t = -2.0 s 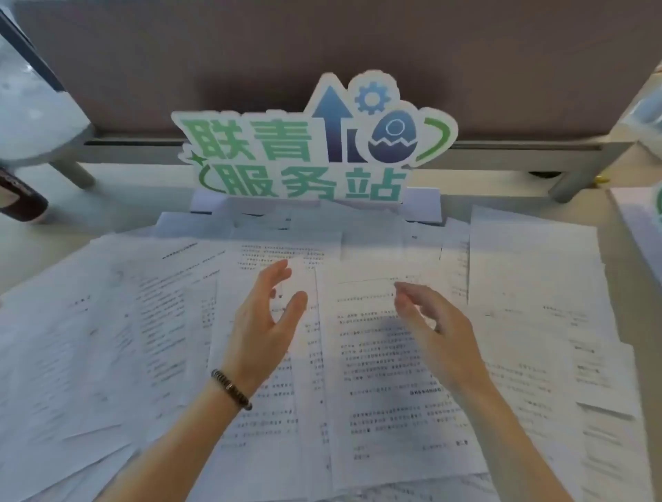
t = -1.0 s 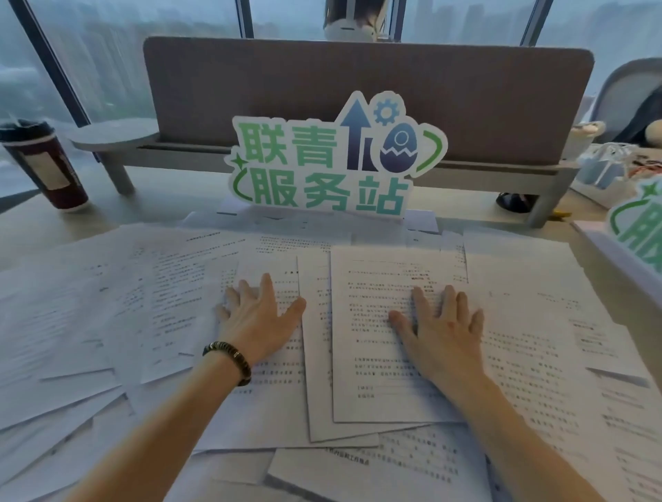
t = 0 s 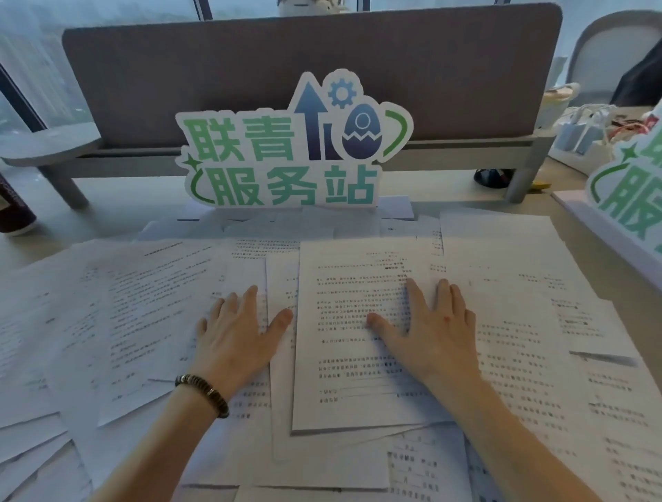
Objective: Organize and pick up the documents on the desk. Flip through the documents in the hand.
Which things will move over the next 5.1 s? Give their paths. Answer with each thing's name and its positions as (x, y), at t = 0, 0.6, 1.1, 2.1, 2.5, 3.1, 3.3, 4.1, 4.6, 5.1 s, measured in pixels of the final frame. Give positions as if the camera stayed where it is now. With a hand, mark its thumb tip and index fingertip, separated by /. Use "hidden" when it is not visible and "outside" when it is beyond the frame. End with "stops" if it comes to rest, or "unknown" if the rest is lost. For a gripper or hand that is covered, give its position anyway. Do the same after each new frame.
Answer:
stack of printed documents: (367, 333) (368, 341) (341, 346) (346, 353) (347, 347) (357, 357) (359, 361) (345, 332) (360, 275) (360, 244)
left hand: (286, 308)/(250, 281) (262, 306)/(233, 292) (281, 311)/(281, 308) (291, 324)/(283, 323) (301, 319)/(290, 324) (293, 323)/(271, 292) (306, 338)/(314, 329) (288, 306)/(289, 297) (304, 303)/(311, 285) (289, 280)/(300, 267)
right hand: (370, 311)/(413, 274) (374, 320)/(404, 278) (362, 320)/(399, 282) (394, 307)/(428, 285) (387, 318)/(412, 276) (393, 317)/(414, 285) (394, 316)/(417, 272) (384, 303)/(391, 280) (433, 252)/(428, 229) (438, 235)/(446, 208)

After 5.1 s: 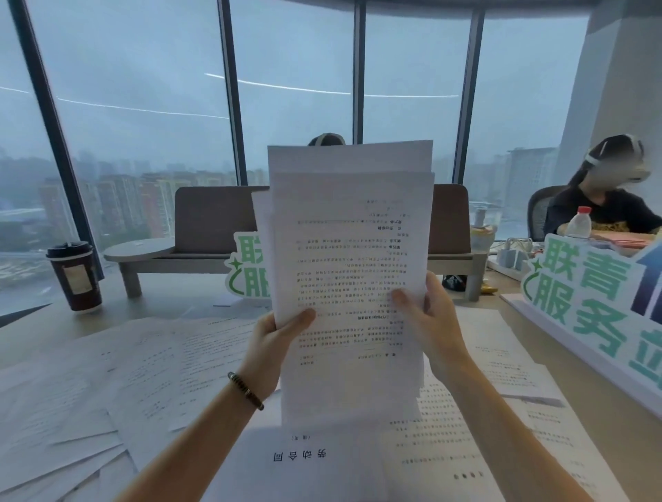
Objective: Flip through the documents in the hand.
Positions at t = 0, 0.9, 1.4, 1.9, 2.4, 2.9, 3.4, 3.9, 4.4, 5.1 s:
stack of printed documents: (352, 285) (347, 313) (350, 313) (347, 317) (342, 376) (344, 377) (341, 373) (345, 379) (345, 377) (340, 374)
sheaf of printed letter pages: (429, 435) (429, 435) (429, 435) (429, 435) (429, 435) (459, 444) (452, 402) (453, 408) (452, 408) (450, 403)
left hand: (311, 316)/(317, 310) (321, 336)/(325, 329) (329, 341)/(327, 325) (330, 337)/(330, 338) (310, 371)/(318, 380) (312, 369)/(321, 381) (310, 369)/(318, 376) (314, 374)/(321, 383) (314, 371)/(323, 379) (309, 369)/(316, 372)
right hand: (395, 290)/(399, 276) (388, 306)/(394, 290) (400, 285)/(432, 244) (398, 321)/(390, 308) (428, 370)/(449, 359) (447, 379)/(457, 340) (470, 352)/(494, 338) (467, 368)/(483, 339) (454, 364)/(459, 363) (458, 352)/(459, 356)

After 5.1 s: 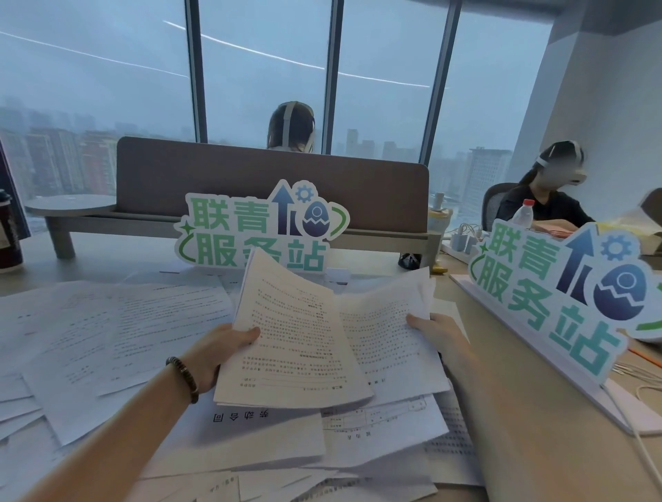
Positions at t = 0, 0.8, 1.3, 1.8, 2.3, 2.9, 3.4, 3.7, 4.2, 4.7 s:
stack of printed documents: (292, 340) (285, 343) (287, 360) (310, 337) (309, 277) (295, 275) (293, 315) (291, 338) stops
sheaf of printed letter pages: (388, 342) (377, 261) (321, 266) (300, 329) (296, 276) (289, 264) hidden hidden hidden hidden
sheaf of papers with table form: hidden hidden (360, 409) (360, 409) (360, 409) (360, 409) (360, 409) (379, 395) (378, 390) (386, 371)
left hand: (259, 335)/(267, 338) (258, 338)/(266, 342) (245, 326)/(256, 331) (271, 333)/(277, 328) (268, 289)/(276, 290) (274, 303)/(277, 300) (260, 315)/(269, 323) (260, 335)/(264, 346) stops
right hand: (406, 321)/(407, 326) (378, 233)/(382, 237) (378, 240)/(377, 244) (358, 311)/(361, 327) (362, 275)/(358, 269) (342, 284)/(351, 274) (377, 319)/(394, 325) (375, 343)/(383, 319) (377, 348)/(380, 341) (412, 348)/(417, 342)

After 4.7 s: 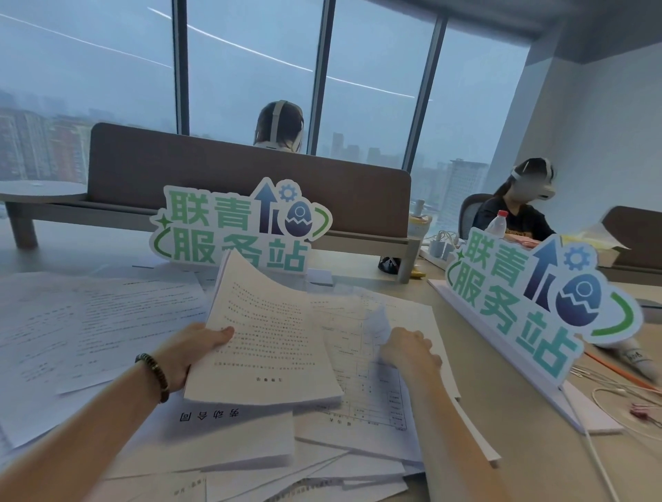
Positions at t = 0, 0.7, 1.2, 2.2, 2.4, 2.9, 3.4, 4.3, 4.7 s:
stack of printed documents: (267, 336) (265, 338) (265, 338) (265, 337) (265, 335) (261, 336) (265, 342) (265, 335) (292, 347)
sheaf of papers with table form: (362, 367) (367, 362) (365, 361) (368, 359) (365, 353) (350, 334) (362, 285) (286, 297) (272, 313)
left hand: (232, 335)/(239, 340) (235, 335)/(241, 341) (235, 335)/(242, 339) (234, 334)/(241, 338) (234, 334)/(240, 338) (232, 334)/(240, 336) (233, 335)/(241, 338) (245, 314)/(253, 319) (254, 329)/(260, 328)
right hand: (388, 350)/(393, 344) (386, 349)/(395, 345) (378, 338)/(387, 342) (388, 348)/(394, 342) (384, 332)/(399, 343) (368, 313)/(374, 319) (359, 244)/(362, 253) (359, 318)/(356, 311) (348, 314)/(343, 333)

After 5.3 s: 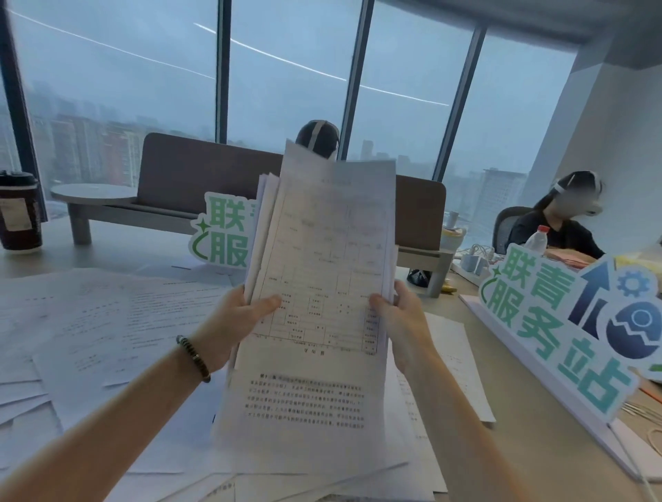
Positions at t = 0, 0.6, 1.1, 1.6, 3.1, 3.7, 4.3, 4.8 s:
stack of printed documents: (321, 305) (322, 255) (321, 289) (315, 293) (301, 354) (295, 348) (294, 351) (296, 354)
sheaf of papers with table form: (323, 274) (322, 255) (321, 289) (315, 293) hidden hidden hidden hidden
sheaf of printed contract pages: hidden hidden hidden hidden (417, 402) (408, 358) (406, 355) (434, 302)
left hand: (281, 298)/(289, 293) (292, 281)/(289, 273) (289, 289)/(291, 282) (288, 301)/(292, 293) (271, 338)/(269, 348) (267, 334)/(272, 344) stops
right hand: (373, 294)/(373, 280) (360, 260)/(374, 251) (371, 252)/(389, 229) (365, 297)/(360, 295) (396, 349)/(420, 333) (423, 336)/(427, 341) (418, 330)/(422, 338) (428, 258)/(425, 261)

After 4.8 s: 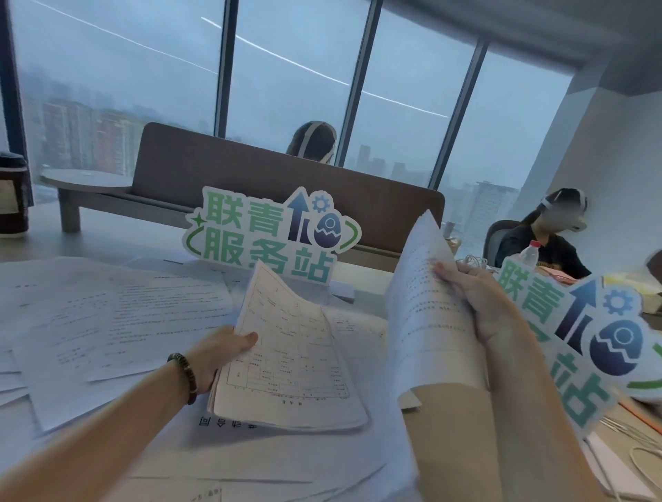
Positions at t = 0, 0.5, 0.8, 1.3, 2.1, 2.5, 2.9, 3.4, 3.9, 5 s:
stack of printed documents: (290, 357) (250, 343) (310, 346) (314, 328) (317, 297) (319, 299) (314, 300) (318, 302) (312, 296) (279, 356)
sheaf of printed contract pages: (432, 311) (350, 333) (324, 351) (317, 328) (317, 297) (319, 299) (314, 300) (318, 302) (312, 296) (279, 356)
left hand: (258, 339)/(263, 343) (263, 314)/(271, 326) (271, 324)/(279, 326) (276, 329)/(281, 322) (281, 308)/(286, 302) (282, 299)/(284, 300) (282, 305)/(290, 300) (285, 314)/(288, 303) (284, 304)/(288, 295) (246, 342)/(251, 350)
right hand: (428, 267)/(425, 270) (389, 306)/(389, 297) (360, 335)/(364, 342) (364, 324)/(360, 317) (359, 299)/(366, 292) (373, 273)/(382, 258) (374, 223)/(380, 197) (369, 255)/(393, 230) (344, 305)/(344, 294) (364, 364)/(385, 337)

